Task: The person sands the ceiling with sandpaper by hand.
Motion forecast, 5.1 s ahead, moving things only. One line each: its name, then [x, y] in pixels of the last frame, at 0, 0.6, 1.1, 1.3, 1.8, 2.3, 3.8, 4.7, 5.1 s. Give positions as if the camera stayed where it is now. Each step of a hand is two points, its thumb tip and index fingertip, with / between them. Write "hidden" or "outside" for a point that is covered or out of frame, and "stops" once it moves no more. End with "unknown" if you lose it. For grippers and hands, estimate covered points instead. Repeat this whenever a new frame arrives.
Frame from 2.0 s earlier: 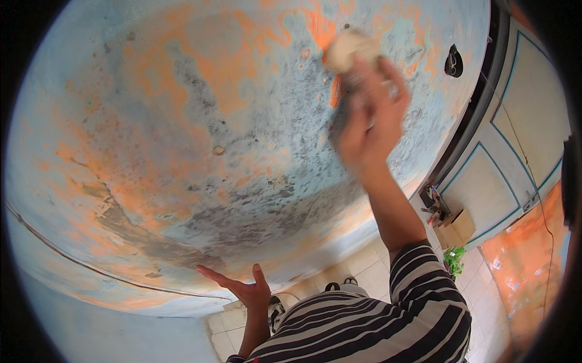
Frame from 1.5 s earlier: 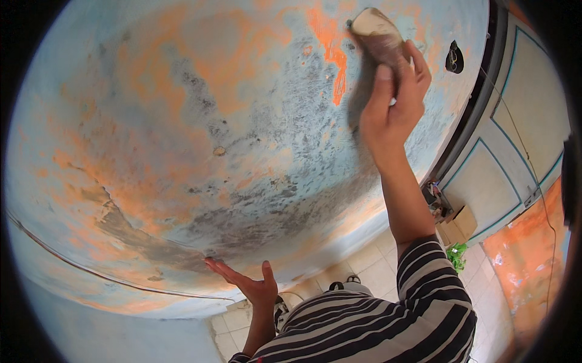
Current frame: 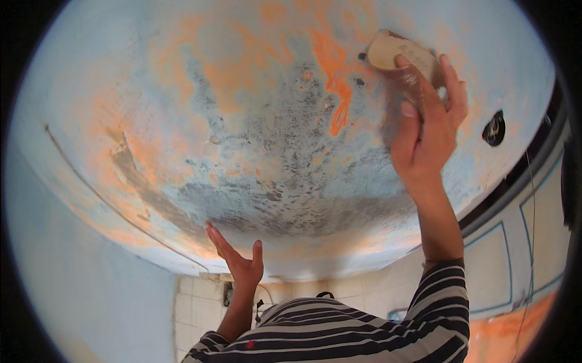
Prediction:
beige-backed sandpaper sheet: [403, 60] [354, 84] [339, 124] [351, 44] [332, 131] [321, 121] [321, 110] [313, 105] [285, 107]
left hand: [258, 242]/[212, 227] [301, 241]/[255, 237] [305, 258]/[257, 261] [296, 262]/[248, 265] [260, 249]/[209, 241] [248, 240]/[194, 226] [228, 236]/[185, 216] stops
right hand: [387, 114]/[377, 92] [388, 107]/[384, 102] [368, 134]/[354, 136] [368, 102]/[357, 101] [360, 138]/[365, 140] [331, 152]/[341, 157] [320, 132]/[320, 101] [313, 137]/[309, 99] [307, 138]/[295, 101]

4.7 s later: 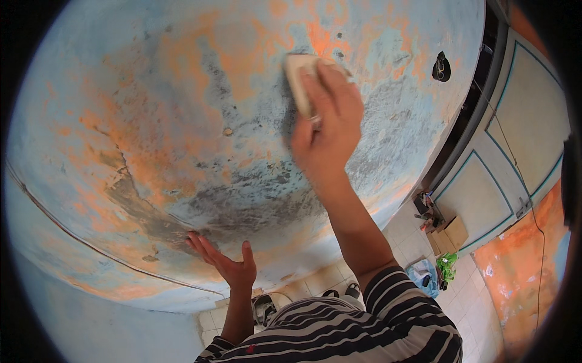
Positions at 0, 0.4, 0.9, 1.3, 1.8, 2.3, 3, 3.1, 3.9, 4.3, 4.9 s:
beige-backed sandpaper sheet: [307, 82] [282, 89] [376, 88] [382, 101] [441, 105] [434, 104] [430, 102] [423, 104] [322, 159] [357, 116] [313, 139]
left hand: [247, 241]/[200, 236] [248, 239]/[202, 234] [266, 237]/[220, 233] [319, 210]/[282, 203] [361, 196]/[335, 188] [383, 185]/[364, 171] [346, 212]/[317, 206] [341, 214]/[311, 209] [276, 239]/[234, 229] [269, 243]/[227, 232] unknown
right hand: [312, 108]/[304, 77] [306, 112]/[291, 82] [361, 107]/[358, 84] [398, 112]/[386, 92] [433, 113]/[434, 104] [434, 113]/[432, 102] [422, 117]/[415, 107] [414, 123]/[406, 112] [330, 166]/[323, 160] [341, 144]/[336, 130] [324, 157]/[319, 156]

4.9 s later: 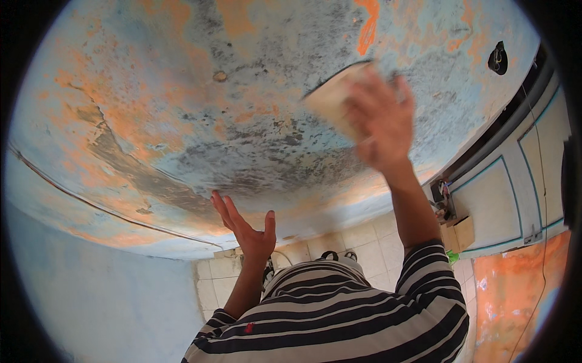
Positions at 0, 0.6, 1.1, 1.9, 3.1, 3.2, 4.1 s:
beige-backed sandpaper sheet: [338, 98] [354, 80] [352, 112] [289, 76] [310, 93] [329, 111] [330, 69]
right hand: [347, 122]/[341, 120] [359, 110]/[353, 105] [372, 124]/[371, 119] [444, 122]/[441, 109] [451, 126]/[447, 114] [451, 126]/[447, 114] [439, 145]/[443, 130]

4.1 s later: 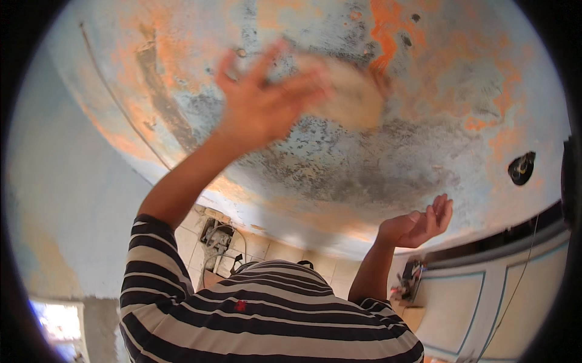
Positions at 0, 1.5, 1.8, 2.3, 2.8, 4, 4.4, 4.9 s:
beige-backed sandpaper sheet: [344, 91] [334, 110] [382, 135] [422, 188] [478, 222] [474, 217] [490, 227] [448, 190]
left hand: [301, 103]/[323, 98] [242, 179]/[229, 152] [262, 199]/[244, 166] [297, 210]/[282, 176] [359, 214]/[344, 186] [380, 228]/[367, 202] [374, 231]/[359, 206] [320, 209]/[288, 184]
right hand: [416, 214]/[428, 203] [347, 133]/[347, 116] [374, 156]/[381, 143] [427, 204]/[433, 196] [466, 224]/[477, 222] [466, 225]/[474, 218] [479, 227]/[486, 220] [462, 206]/[473, 201]

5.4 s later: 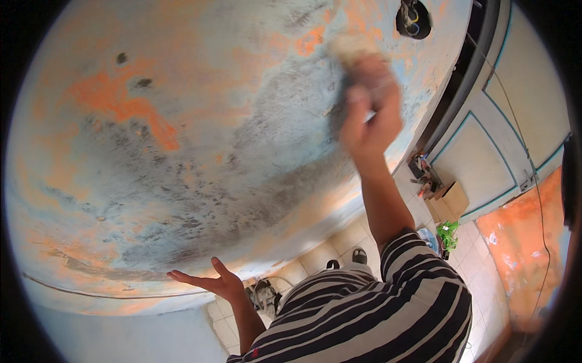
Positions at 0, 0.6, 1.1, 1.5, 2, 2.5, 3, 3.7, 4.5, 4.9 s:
beige-backed sandpaper sheet: [358, 64] [302, 40] [209, 42] [290, 24] [292, 154] [394, 119] [412, 96] [435, 92] [413, 94] [380, 122]
left hand: [212, 257]/[172, 271] [220, 262]/[178, 265] [225, 264]/[182, 265] [227, 267]/[186, 265] [239, 265]/[197, 261] [280, 247]/[234, 238] [335, 197]/[295, 190] [339, 176]/[302, 179] [313, 197]/[269, 205] [242, 232]/[199, 241]
right hand: [362, 85]/[370, 61] [316, 65]/[323, 30] [237, 73]/[224, 51] [275, 74]/[273, 57] [308, 158]/[311, 141] [374, 131]/[378, 122] [417, 104]/[422, 96] [429, 103]/[434, 94] [417, 104]/[423, 96] [380, 134]/[388, 116]

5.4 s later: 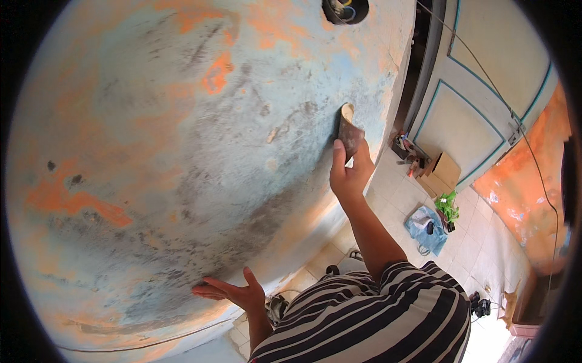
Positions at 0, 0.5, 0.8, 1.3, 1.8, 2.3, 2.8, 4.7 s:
beige-backed sandpaper sheet: [349, 132] [295, 159] [304, 163] [319, 153] [372, 82] [399, 47] [385, 56] [397, 25]
left hand: [242, 266]/[199, 279] [249, 268]/[206, 275] [248, 272]/[206, 276] [247, 276]/[203, 284] [291, 226]/[244, 242] [337, 188]/[292, 201] [335, 179]/[300, 185] [345, 188]/[315, 186]
right hand: [328, 152]/[337, 133] [302, 169]/[311, 140] [306, 179]/[310, 152] [318, 166]/[323, 144] [372, 95]/[370, 76] [394, 61]/[389, 47] [393, 65]/[381, 50] [397, 43]/[390, 27]

